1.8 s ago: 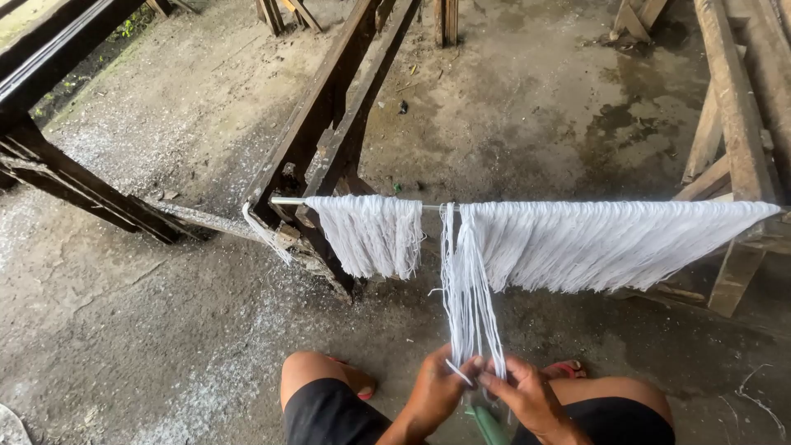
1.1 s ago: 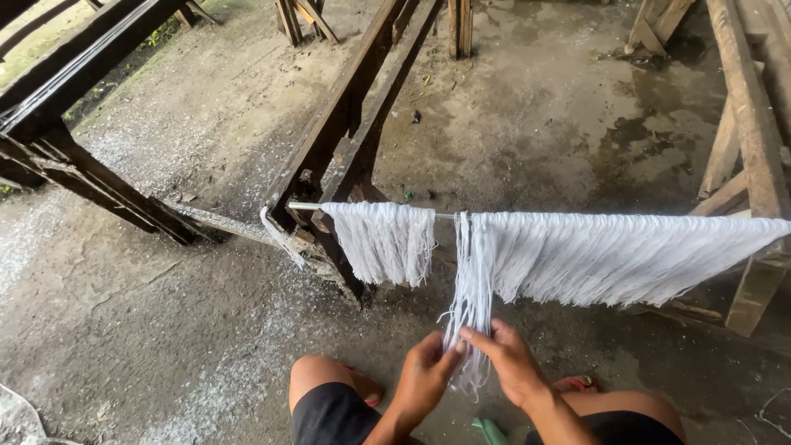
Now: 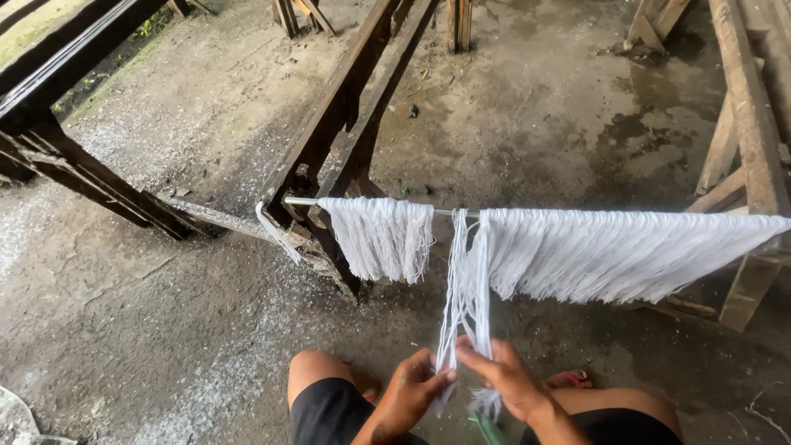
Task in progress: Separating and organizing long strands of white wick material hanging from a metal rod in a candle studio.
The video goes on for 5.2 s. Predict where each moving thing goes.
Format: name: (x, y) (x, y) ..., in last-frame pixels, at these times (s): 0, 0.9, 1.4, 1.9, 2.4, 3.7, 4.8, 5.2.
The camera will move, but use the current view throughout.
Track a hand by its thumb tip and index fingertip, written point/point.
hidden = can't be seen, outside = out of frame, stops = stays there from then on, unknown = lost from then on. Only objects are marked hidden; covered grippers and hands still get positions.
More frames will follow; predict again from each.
small bundle of white wick strands: (467, 303) (470, 300) (462, 303) (478, 301) (490, 291) (497, 282) (467, 305) (501, 272)
left hand: (456, 373)/(450, 374) (436, 372)/(427, 374) (452, 374)/(451, 378) (447, 375)/(456, 341) (446, 336)/(446, 340) (430, 378)/(436, 397) (462, 420)/(458, 427) (413, 332)/(415, 318)
right hand: (457, 354)/(458, 356) (478, 356)/(478, 359) (454, 358)/(457, 360) (476, 355)/(478, 352) (515, 347)/(514, 344) (516, 335)/(504, 337) (457, 366)/(436, 379) (523, 370)/(534, 370)

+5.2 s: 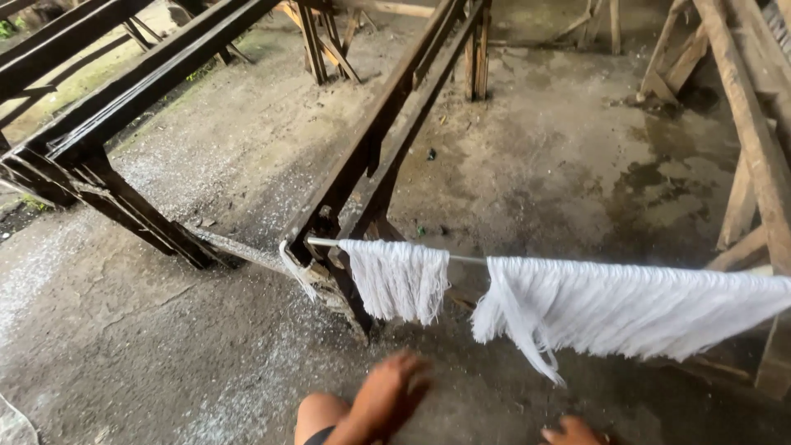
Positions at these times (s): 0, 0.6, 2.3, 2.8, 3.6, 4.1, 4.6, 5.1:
small bundle of white wick strands: (519, 321) (470, 301) (496, 347) (492, 336) (490, 341) (489, 350) (464, 331) (482, 343)
short fringe of white wicks: (398, 278) (381, 277) (399, 281) stops
left hand: (429, 379)/(430, 364) (423, 260)/(433, 250) (498, 378)/(501, 383) (470, 373)/(482, 375) (487, 391)/(489, 399) (496, 403)/(503, 406) (448, 394)/(458, 397) (479, 408)/(471, 405)
right hand: (542, 427)/(553, 427) (493, 272)/(485, 260) (500, 405)/(503, 396) (523, 379)/(502, 382) outside (499, 390)/(491, 395) (569, 373)/(554, 374) (494, 395)/(489, 394)

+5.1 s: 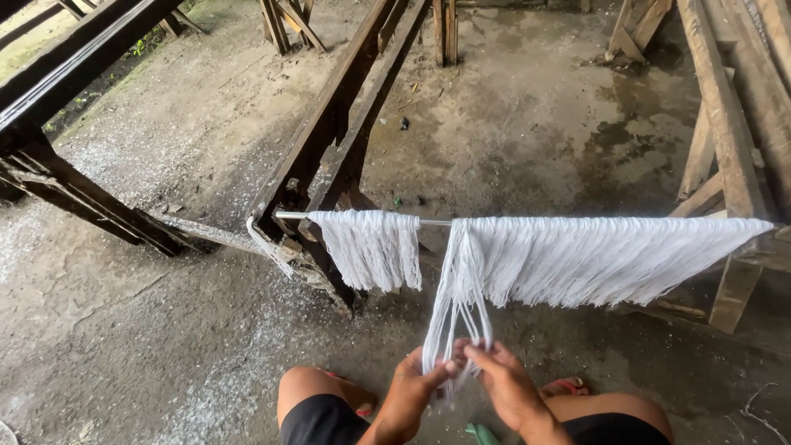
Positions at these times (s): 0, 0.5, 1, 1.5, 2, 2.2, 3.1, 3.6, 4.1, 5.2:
small bundle of white wick strands: (457, 303) (460, 301) (446, 292) (461, 306) (444, 292) (446, 296) (473, 290) (464, 304) (484, 299) (495, 297)
left hand: (456, 364)/(448, 362) (448, 362)/(439, 370) (429, 368)/(434, 376) (473, 361)/(479, 355) (432, 358)/(436, 347) (437, 375)/(440, 350) (428, 330)/(431, 335) (443, 364)/(436, 368) (420, 363)/(426, 366) (459, 396)/(456, 389)
right hand: (470, 351)/(466, 351) (479, 354)/(479, 356) (508, 372)/(499, 381) (490, 365)/(478, 364) (508, 334)/(498, 333) (518, 326)/(512, 327) (492, 345)/(480, 344) (463, 355)/(461, 366) (503, 348)/(491, 355) (527, 365)/(517, 356)

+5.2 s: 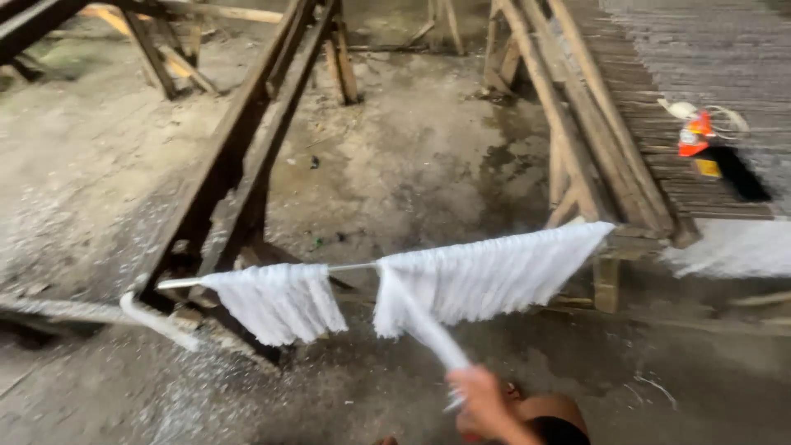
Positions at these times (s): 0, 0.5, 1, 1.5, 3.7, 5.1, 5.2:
small bundle of white wick strands: (423, 324) (408, 297) (372, 297) (373, 301) (368, 312) (369, 333) (373, 338)
short fringe of white wicks: (278, 300) (268, 301) (262, 296) (261, 296) (274, 307) stops
left hand: (404, 433)/(399, 426) (307, 287)/(325, 262) (327, 269)/(317, 250) (335, 269)/(322, 268) (377, 352)/(373, 344) (363, 393)/(365, 388) (369, 390)/(373, 394)
right hand: (461, 385)/(451, 378) (347, 282)/(347, 270) (355, 277)/(367, 300) (367, 274)/(359, 280) unknown

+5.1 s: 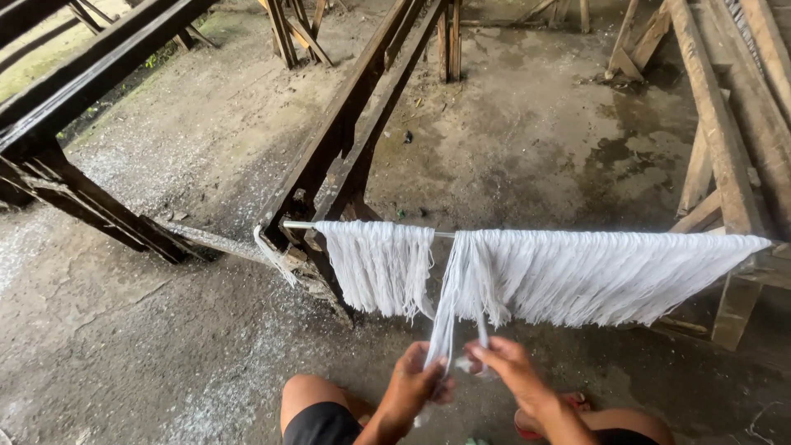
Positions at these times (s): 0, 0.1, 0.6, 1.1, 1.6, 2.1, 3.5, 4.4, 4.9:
small bundle of white wick strands: (452, 307) (456, 311) (460, 296) (459, 314) (461, 291) (475, 309) (488, 305) (468, 319) (467, 315)
left hand: (444, 359)/(444, 356) (450, 357)/(451, 363) (423, 353)/(426, 358) (447, 361)/(439, 367) (420, 358)/(423, 362) (430, 366)/(443, 374) (432, 365)/(433, 381) (480, 343)/(477, 342) (474, 355)/(478, 351)
right hand: (476, 353)/(471, 351) (459, 351)/(454, 355) (502, 344)/(484, 346) (469, 358)/(457, 354) (521, 344)/(508, 347) (473, 358)/(458, 357) (510, 360)/(496, 368) (466, 423)/(469, 432) (485, 348)/(484, 349)

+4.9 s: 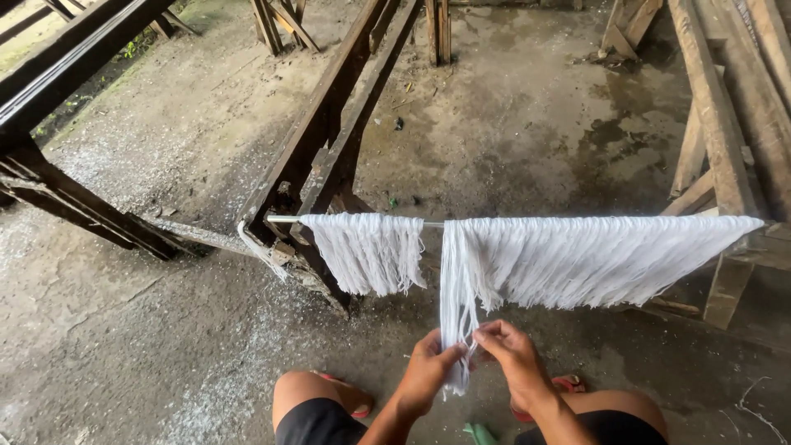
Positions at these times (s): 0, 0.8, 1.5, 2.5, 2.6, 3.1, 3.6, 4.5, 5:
small bundle of white wick strands: (457, 303) (432, 290) (470, 273) (441, 293) (448, 296) (457, 311) (462, 307) (454, 279) (458, 283)
short fringe of white wicks: (368, 251) (368, 251) (368, 251) (351, 246) (352, 247) (368, 268) (356, 244) stops
left hand: (465, 344)/(469, 340) (424, 336)/(434, 336) unknown
right hand: (476, 336)/(476, 337) (528, 341)/(514, 342) (420, 292)/(421, 273) (453, 278)/(441, 293) (453, 299)/(443, 315) (449, 360)/(438, 373) (451, 382)/(461, 376) (515, 322)/(499, 324) (509, 342)/(506, 365)

